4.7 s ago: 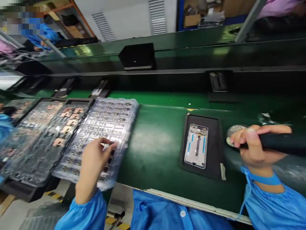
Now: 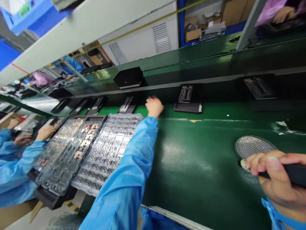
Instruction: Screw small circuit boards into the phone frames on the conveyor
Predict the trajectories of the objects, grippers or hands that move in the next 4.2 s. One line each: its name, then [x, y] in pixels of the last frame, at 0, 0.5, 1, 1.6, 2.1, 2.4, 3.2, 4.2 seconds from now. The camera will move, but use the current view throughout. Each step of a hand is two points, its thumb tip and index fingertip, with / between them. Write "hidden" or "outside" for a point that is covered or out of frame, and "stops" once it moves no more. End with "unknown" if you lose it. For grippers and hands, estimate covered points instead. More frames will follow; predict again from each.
black electric screwdriver: [284, 172] [295, 174] [305, 177] outside outside outside outside [251, 132]
black tray with phone frame: [128, 105] [141, 100] [145, 103] [189, 147] [211, 166] [218, 169] stops
left hand: [162, 105]/[157, 100] [153, 106]/[150, 103] [153, 110]/[150, 106] [191, 178]/[197, 174] [207, 159]/[211, 142] [206, 154]/[215, 142] [211, 160]/[217, 148] [206, 154]/[210, 146]

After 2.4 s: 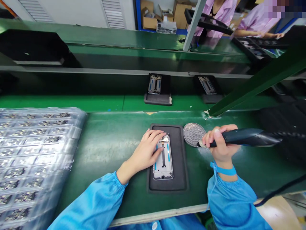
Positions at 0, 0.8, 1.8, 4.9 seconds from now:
black electric screwdriver: [239, 138] [239, 140] [192, 126] hidden
left hand: [161, 147]/[168, 135] [165, 152]/[170, 140] [161, 148]/[164, 139] [167, 183]/[167, 183]
right hand: [212, 131]/[220, 133] [211, 132]/[219, 136] [165, 128]/[173, 128] unknown

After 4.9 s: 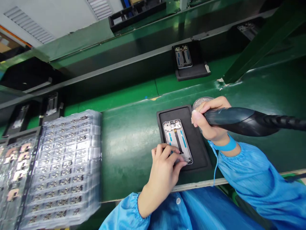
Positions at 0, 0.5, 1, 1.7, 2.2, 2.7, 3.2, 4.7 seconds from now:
black electric screwdriver: hidden hidden hidden [260, 102] [277, 88] [274, 91] [258, 105] hidden
small circuit board: [185, 161] [187, 159] [189, 162] [189, 162] [176, 135] [176, 135] [181, 137] hidden
left hand: [182, 160]/[182, 161] [183, 158]/[183, 159] [183, 159]/[183, 151] [182, 158]/[181, 153] [172, 134]/[172, 130] [171, 134]/[171, 131] [173, 136]/[176, 133] [176, 138]/[177, 128]

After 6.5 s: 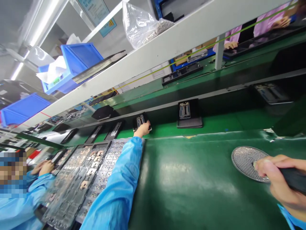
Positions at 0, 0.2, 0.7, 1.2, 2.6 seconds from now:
black electric screwdriver: [289, 177] outside outside outside [241, 150]
black tray with phone frame: [142, 123] [149, 122] [182, 160] [217, 195] [201, 176]
left hand: [155, 128]/[153, 125] [162, 126]/[159, 124] [192, 184]/[203, 185] [213, 178]/[216, 159] [215, 171]/[214, 160]
right hand: [252, 162]/[278, 168] [272, 159]/[294, 165] [283, 145]/[302, 150] [289, 148]/outside [209, 151]/[220, 151]

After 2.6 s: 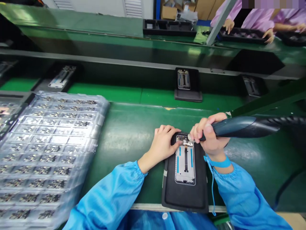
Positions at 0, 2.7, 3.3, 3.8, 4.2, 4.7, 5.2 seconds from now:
black electric screwdriver: [237, 128] [226, 144] [250, 148] [270, 141] [278, 132] [269, 123] [269, 123]
small circuit board: hidden [95, 118] [173, 156] [172, 155] [190, 158] stops
left hand: [179, 142]/[180, 133] [102, 120]/[95, 121] [166, 153]/[168, 156] [165, 155]/[164, 129] [183, 160]/[186, 138] [181, 159]/[184, 138] [184, 160]/[185, 138]
right hand: [202, 126]/[207, 127] [215, 140]/[222, 138] [216, 133]/[223, 138] [245, 128]/[252, 132] [246, 121]/[249, 127] [242, 113]/[244, 119] [241, 112]/[244, 119]

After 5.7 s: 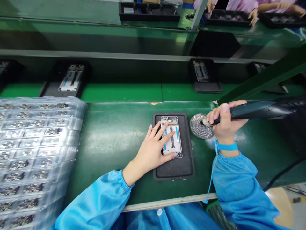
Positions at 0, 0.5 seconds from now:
black electric screwdriver: [251, 111] [245, 145]
left hand: [175, 156]/[175, 133] [172, 150]/[175, 129]
right hand: [222, 104]/[226, 109] [225, 141]/[221, 138]

